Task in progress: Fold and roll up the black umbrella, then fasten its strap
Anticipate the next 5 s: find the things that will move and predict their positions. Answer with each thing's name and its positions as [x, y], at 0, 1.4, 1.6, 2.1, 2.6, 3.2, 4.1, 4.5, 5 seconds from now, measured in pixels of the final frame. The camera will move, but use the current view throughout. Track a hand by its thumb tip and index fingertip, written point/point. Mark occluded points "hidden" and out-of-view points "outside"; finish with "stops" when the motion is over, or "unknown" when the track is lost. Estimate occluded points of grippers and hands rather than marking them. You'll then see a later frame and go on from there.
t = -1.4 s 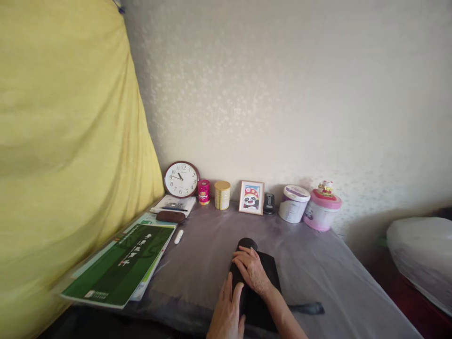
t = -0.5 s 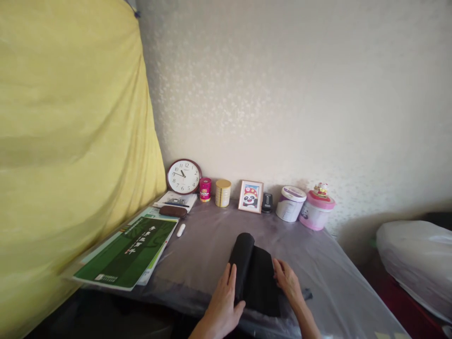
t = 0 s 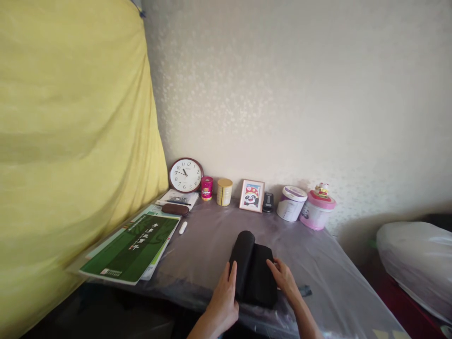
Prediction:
left hand: [230, 305]/[234, 263] [232, 299]/[233, 265] [235, 300]/[237, 273] [233, 296]/[235, 267] [233, 296]/[232, 265] [231, 304]/[232, 263] [225, 304]/[228, 264] [226, 300]/[227, 259] [225, 301]/[226, 269]
right hand: [269, 260]/[269, 260] [235, 247]/[231, 250] [234, 250]/[229, 253] [232, 255]/[227, 258] [243, 234]/[240, 233] [265, 260]/[264, 260] [236, 248]/[237, 243] [234, 247]/[231, 252] [232, 253]/[227, 254]

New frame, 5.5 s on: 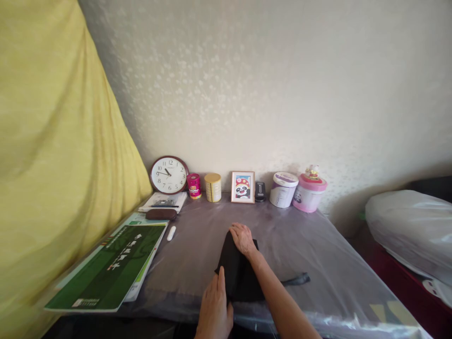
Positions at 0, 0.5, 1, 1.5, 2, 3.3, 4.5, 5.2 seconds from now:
left hand: [222, 306]/[221, 270] [223, 303]/[221, 268] [224, 302]/[222, 268] [223, 300]/[219, 269] [222, 299]/[219, 261] [220, 298]/[218, 264] [220, 295]/[217, 264] [220, 294]/[214, 261]
right hand: [232, 230]/[228, 231] [263, 245]/[257, 247] [242, 250]/[244, 240] [227, 249]/[227, 243] [223, 252]/[219, 256] [249, 231]/[246, 228] [224, 248]/[225, 239] [220, 255]/[215, 251]

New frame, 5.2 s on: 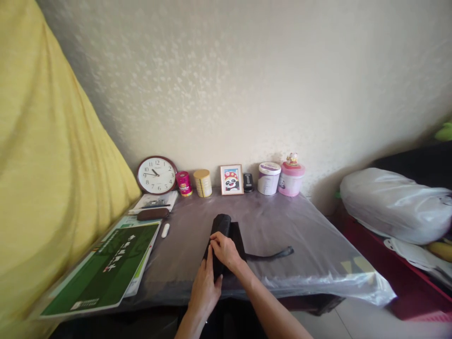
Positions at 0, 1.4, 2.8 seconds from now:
right hand: [214, 241]/[209, 239] [239, 228]/[237, 229] [233, 228]/[231, 224]

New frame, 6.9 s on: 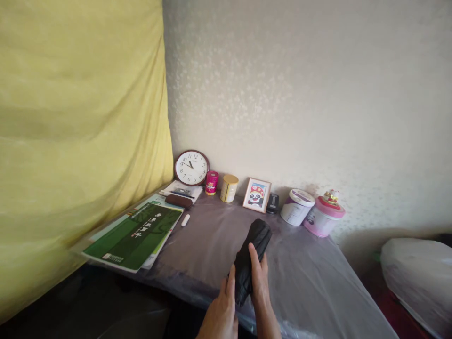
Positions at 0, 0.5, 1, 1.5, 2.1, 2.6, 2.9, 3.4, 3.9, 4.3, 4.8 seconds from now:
black folding umbrella: [249, 261] [245, 268] [243, 270] [243, 271] [242, 267] [238, 264] [237, 263] [238, 263] [237, 265] stops
left hand: [235, 319]/[234, 268] [244, 320]/[238, 276] [241, 318]/[239, 277] [235, 322]/[230, 270] [237, 302]/[222, 261] [222, 291]/[227, 257] [223, 292]/[231, 257] [220, 292]/[234, 266] [222, 297]/[229, 265] [213, 302]/[219, 267] [207, 305]/[224, 269]
right hand: [251, 247]/[249, 246] [251, 247]/[247, 249] [251, 250]/[244, 251] [247, 252]/[241, 254] [246, 253]/[240, 253] [242, 260]/[250, 251] [242, 263]/[240, 261] [240, 262]/[238, 264] [233, 258]/[231, 253] [251, 251]/[248, 249] [239, 262]/[232, 251]

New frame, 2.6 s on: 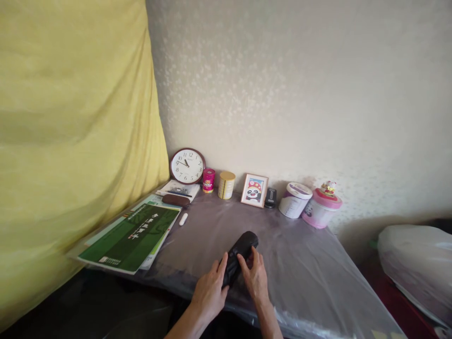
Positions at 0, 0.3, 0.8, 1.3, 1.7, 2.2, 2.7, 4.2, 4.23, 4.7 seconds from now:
black folding umbrella: [237, 259] [236, 259] [236, 258] [235, 260] [233, 264] [235, 262] [234, 261] [242, 255] [240, 254] [232, 249]
left hand: [222, 286]/[226, 252] [222, 287]/[229, 253] [220, 287]/[233, 262] [221, 292]/[227, 260] [213, 297]/[218, 263] [207, 301]/[223, 264] [209, 292]/[217, 262] [212, 281]/[214, 262] [211, 282]/[214, 262] [213, 282]/[203, 282]
right hand: [241, 255]/[249, 246] [241, 258]/[238, 256] [238, 257]/[237, 259] [232, 254]/[230, 249] [249, 246]/[246, 244] [237, 257]/[230, 247] [278, 266]/[273, 260] [280, 275]/[272, 267] [280, 275]/[272, 267] [277, 262]/[269, 260]

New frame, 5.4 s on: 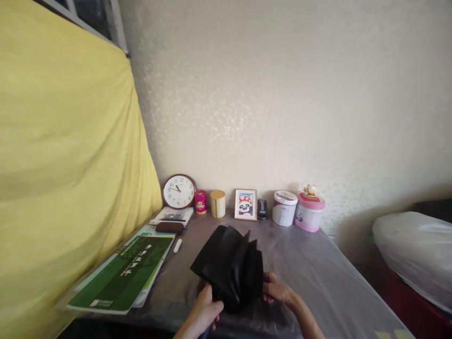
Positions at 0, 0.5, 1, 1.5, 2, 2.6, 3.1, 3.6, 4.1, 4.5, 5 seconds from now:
black folding umbrella: [230, 268] [244, 278] [244, 279] [245, 282] [242, 284] [243, 284] [244, 282] [246, 284] [245, 284] [241, 282] [242, 281]
left hand: [223, 302]/[222, 285] [220, 311]/[221, 272] [222, 319]/[221, 276] [222, 338]/[230, 288] [223, 322]/[225, 291] outside/[233, 284] [224, 336]/[233, 285] [225, 331]/[230, 282] [226, 332]/[230, 282] [226, 333]/[230, 284] [227, 326]/[226, 294]
right hand: [259, 288]/[257, 291] [290, 302]/[289, 312] [259, 261]/[249, 251] [236, 250]/[229, 250] [230, 257]/[227, 258] [233, 253]/[230, 257] [229, 266]/[225, 272] [273, 258]/[275, 255] [267, 273]/[267, 272] [240, 255]/[240, 255] [229, 261]/[230, 256]

